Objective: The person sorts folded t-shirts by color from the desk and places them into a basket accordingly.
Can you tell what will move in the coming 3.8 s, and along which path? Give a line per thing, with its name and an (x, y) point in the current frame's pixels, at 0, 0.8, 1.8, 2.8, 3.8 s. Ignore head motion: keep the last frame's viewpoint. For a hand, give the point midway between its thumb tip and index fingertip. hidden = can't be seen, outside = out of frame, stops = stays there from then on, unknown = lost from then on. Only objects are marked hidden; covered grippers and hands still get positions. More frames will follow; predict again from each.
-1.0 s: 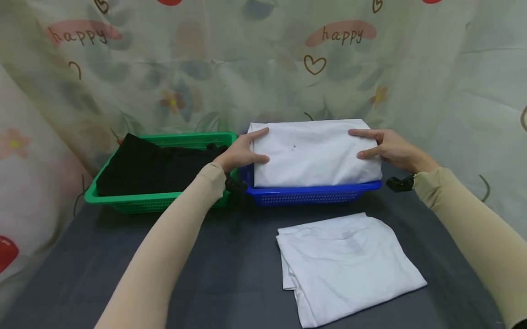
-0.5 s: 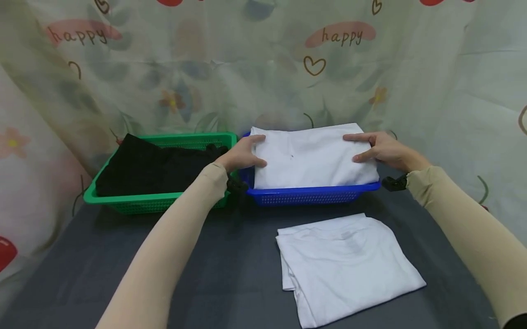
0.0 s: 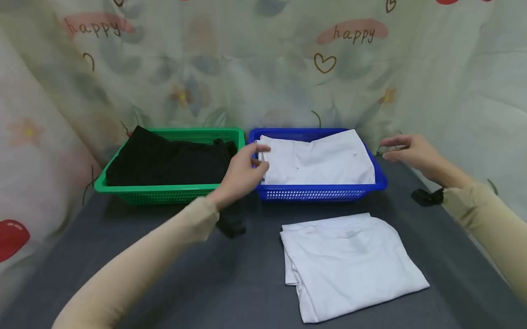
folded white t-shirt with collar label: (352, 265) (352, 265) (355, 265) (338, 252) hidden
left hand: (271, 163) (291, 239) (311, 244) (291, 231) unknown
right hand: (375, 153) (394, 221) (376, 238) (365, 235) unknown

